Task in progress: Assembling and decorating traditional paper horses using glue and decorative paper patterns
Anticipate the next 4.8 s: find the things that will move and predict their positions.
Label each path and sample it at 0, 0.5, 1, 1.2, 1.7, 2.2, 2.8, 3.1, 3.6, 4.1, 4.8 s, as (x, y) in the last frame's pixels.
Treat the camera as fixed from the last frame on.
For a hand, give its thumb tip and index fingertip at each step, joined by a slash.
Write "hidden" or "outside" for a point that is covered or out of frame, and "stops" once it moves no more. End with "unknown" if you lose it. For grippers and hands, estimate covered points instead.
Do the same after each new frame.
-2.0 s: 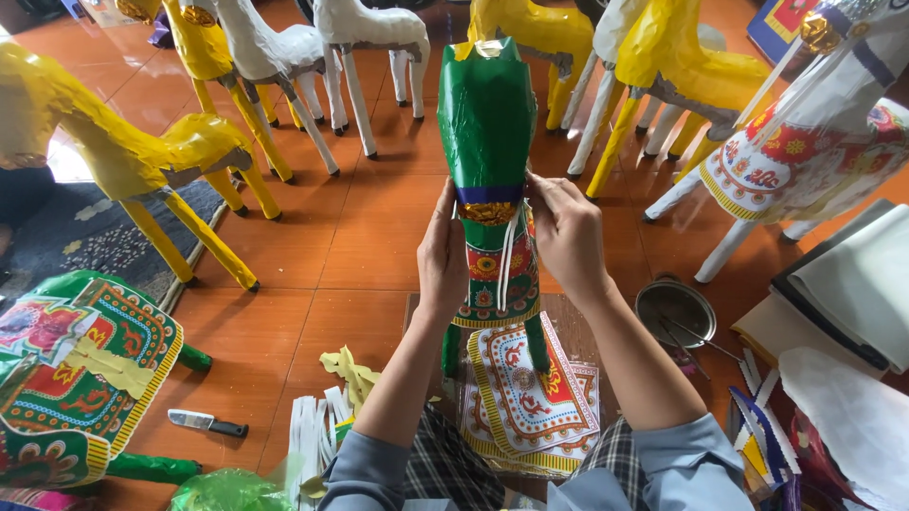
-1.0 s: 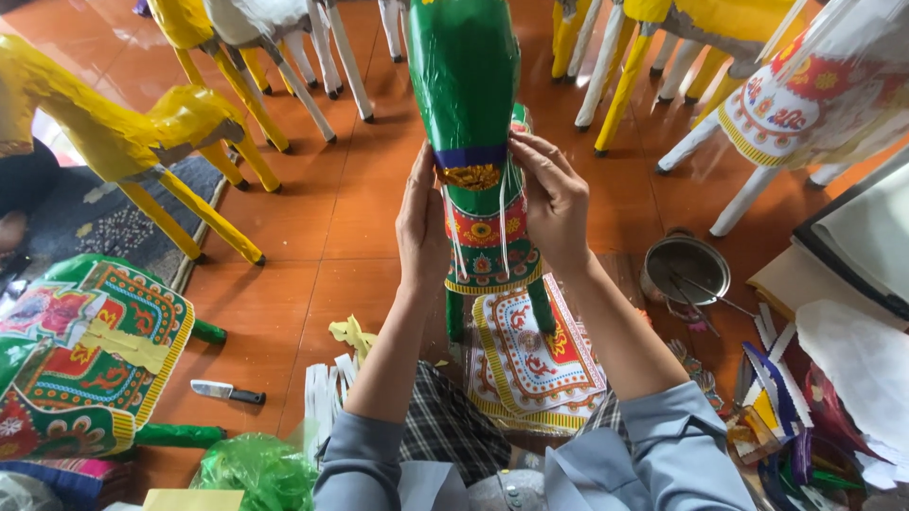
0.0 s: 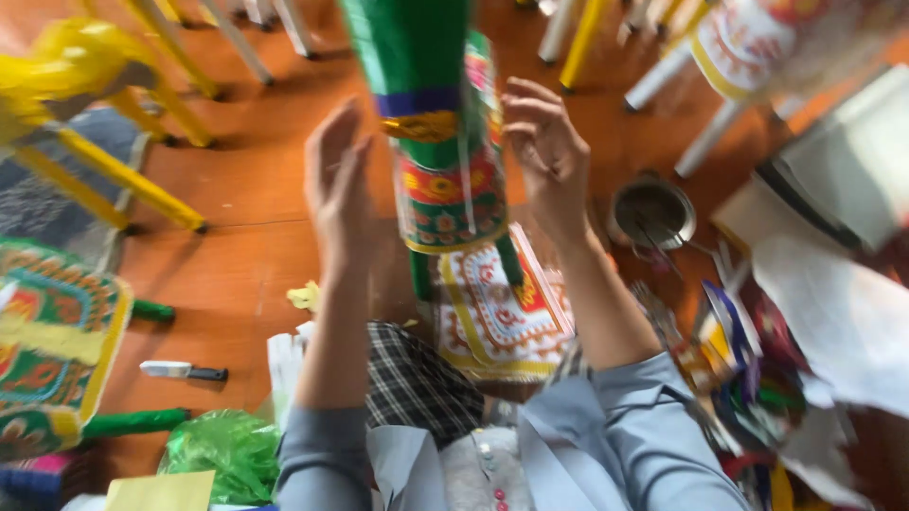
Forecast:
small round gold paper piece: hidden hidden hidden hidden hidden hidden hidden hidden hidden (646, 341) (542, 325)
torn white paper scrap: hidden (851, 455) (850, 468) (837, 470) stops
left hand: (367, 145)/(348, 110) (449, 362)/(454, 358) (495, 380)/(497, 382) (502, 380)/(503, 382) (499, 380)/(503, 382) (498, 380)/(498, 380) (490, 380)/(491, 379) (488, 380)/(490, 381) (485, 379)/(487, 380) (557, 355)/(557, 342) (535, 320)/(532, 318)
right hand: (512, 129)/(504, 118) (706, 370)/(714, 366) (792, 460)/(789, 457) outside outside (770, 428)/(759, 409) (754, 409)/(754, 414) (753, 416)/(746, 415) (752, 408)/(747, 404) (648, 342)/(649, 333) (546, 324)/(548, 316)

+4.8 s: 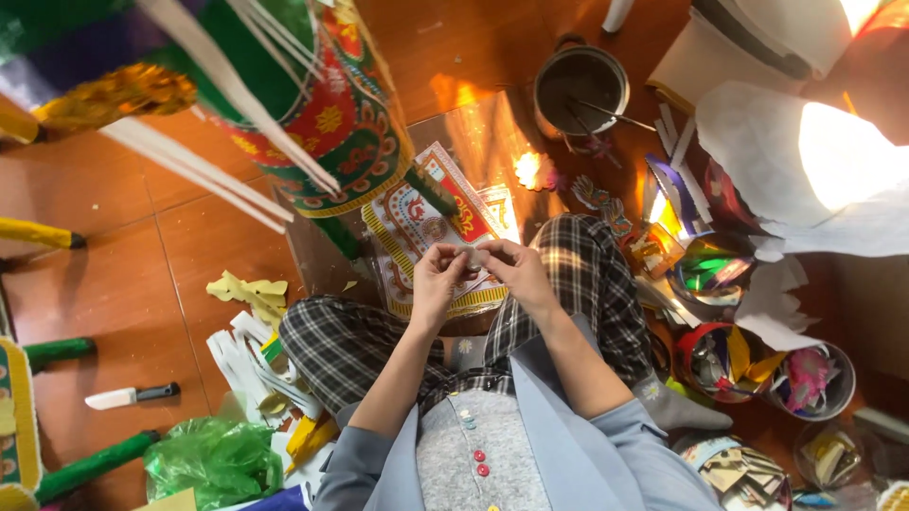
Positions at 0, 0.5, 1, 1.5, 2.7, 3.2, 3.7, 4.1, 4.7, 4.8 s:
small round gold paper piece: (473, 257) hidden hidden hidden hidden hidden hidden hidden (444, 259) (433, 262)
left hand: (464, 254)/(463, 251) (494, 252)/(500, 249) (491, 262)/(492, 260) (461, 276)/(465, 272) (448, 255)/(459, 246) (440, 261)/(439, 254) (434, 265)/(441, 267) (444, 262)/(448, 262) (445, 255)/(446, 252) (439, 257)/(439, 257)
right hand: (475, 257)/(477, 246) (540, 251)/(542, 244) (703, 254)/(706, 253) (688, 266)/(696, 259) (476, 230)/(482, 227) (457, 252)/(455, 246) (518, 160)/(513, 152) (575, 76)/(568, 78) (568, 101)/(569, 108) (546, 89)/(543, 90)

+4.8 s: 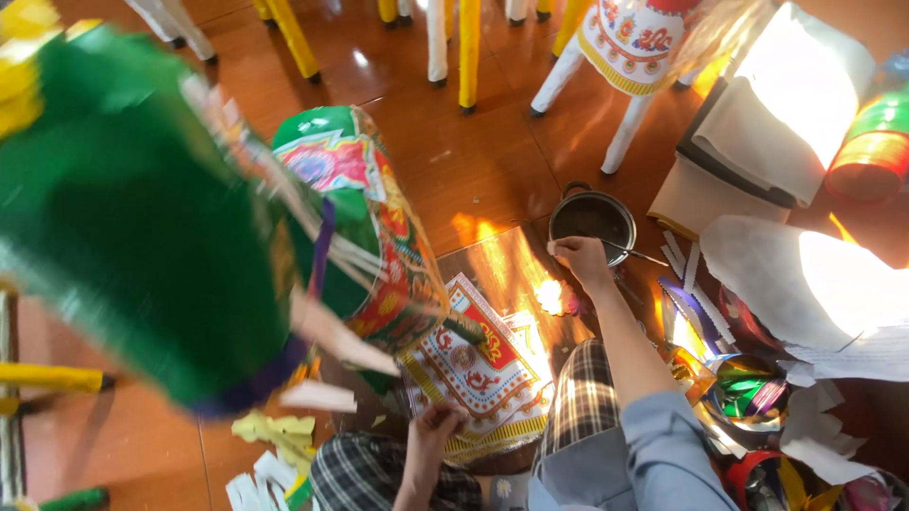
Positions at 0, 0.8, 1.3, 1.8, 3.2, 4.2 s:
small round gold paper piece: (457, 420) (420, 389) (415, 385) (415, 394) hidden hidden
left hand: (462, 414)/(463, 415) (418, 396)/(417, 375) (416, 399)/(412, 378) (408, 404)/(403, 386) (218, 401)/(154, 362) (293, 409)/(305, 393)
right hand: (551, 248)/(547, 247) (437, 400)/(415, 402) (434, 384)/(418, 386) (428, 401)/(415, 404) (305, 310)/(289, 299) (564, 341)/(569, 326)

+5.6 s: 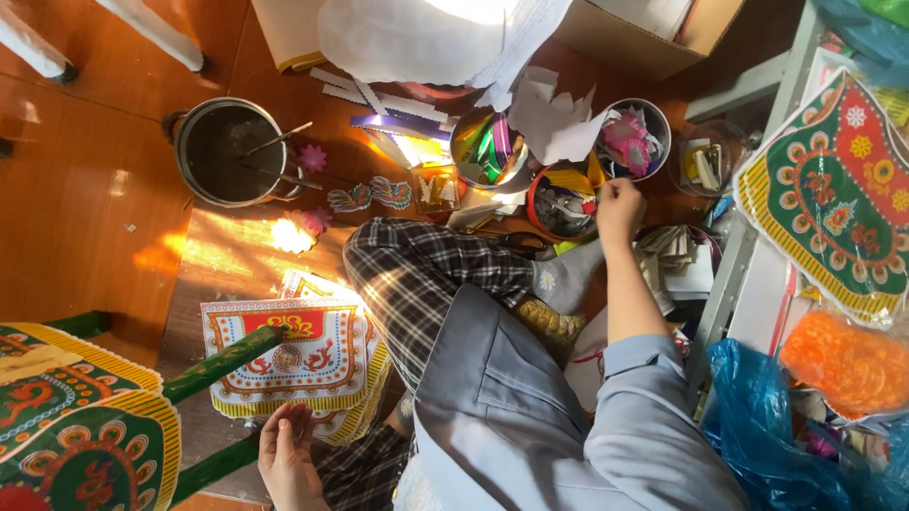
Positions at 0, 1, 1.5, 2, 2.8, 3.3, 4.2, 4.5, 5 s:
paper horse eye: hidden hidden hidden hidden (386, 291) outside hidden hidden hidden
left hand: (281, 420)/(287, 406) (288, 414)/(293, 402) (289, 411)/(296, 400) (288, 412)/(295, 401) (324, 382)/(308, 352) outside outside unknown
right hand: (610, 187)/(603, 186) (630, 178)/(614, 168) (604, 168)/(597, 153) (621, 140)/(618, 135) (386, 295)/(382, 278) outside unknown

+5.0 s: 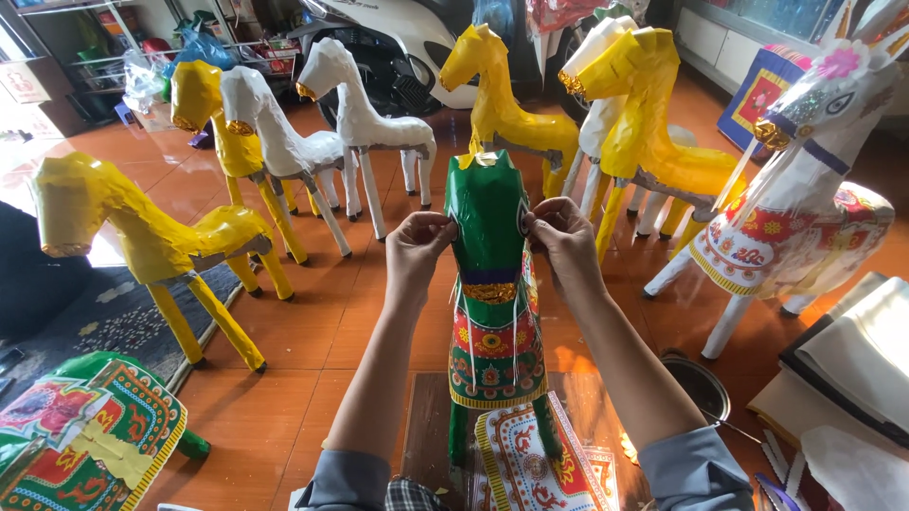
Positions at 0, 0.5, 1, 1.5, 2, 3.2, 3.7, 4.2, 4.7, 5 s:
left hand: (460, 224)/(451, 221) (441, 248)/(446, 222) (440, 252)/(448, 219) (432, 248)/(443, 211) (430, 245)/(444, 210) (506, 492)/(507, 488) (533, 492)/(532, 487) (529, 495)/(525, 486) (487, 481)/(492, 469) (453, 492)/(459, 482)
right hand: (527, 218)/(535, 212) (528, 220)/(527, 212) (512, 225)/(517, 205) (535, 233)/(525, 216) (528, 243)/(516, 222) outside outside outside outside outside

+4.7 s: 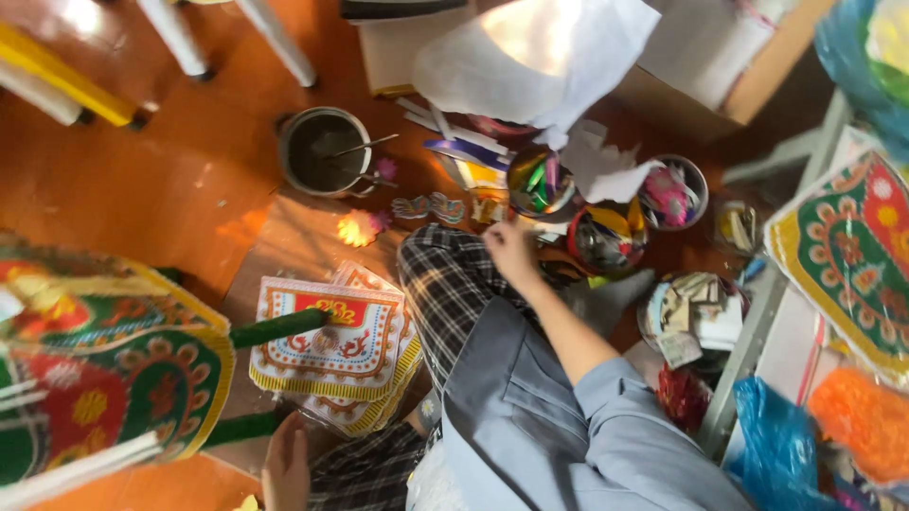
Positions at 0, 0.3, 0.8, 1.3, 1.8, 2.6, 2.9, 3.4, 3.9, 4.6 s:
white jagged paper cutout: hidden hidden hidden hidden (256, 498) outside outside outside outside outside
left hand: (299, 432)/(293, 414) (296, 464)/(291, 448) (318, 428)/(318, 419) (336, 410)/(331, 396) outside outside outside outside outside outside
right hand: (485, 235)/(484, 234) (510, 201)/(505, 206) (640, 171)/(648, 181) (536, 210)/(530, 201) (270, 490)/(268, 488) outside outside outside outside unknown

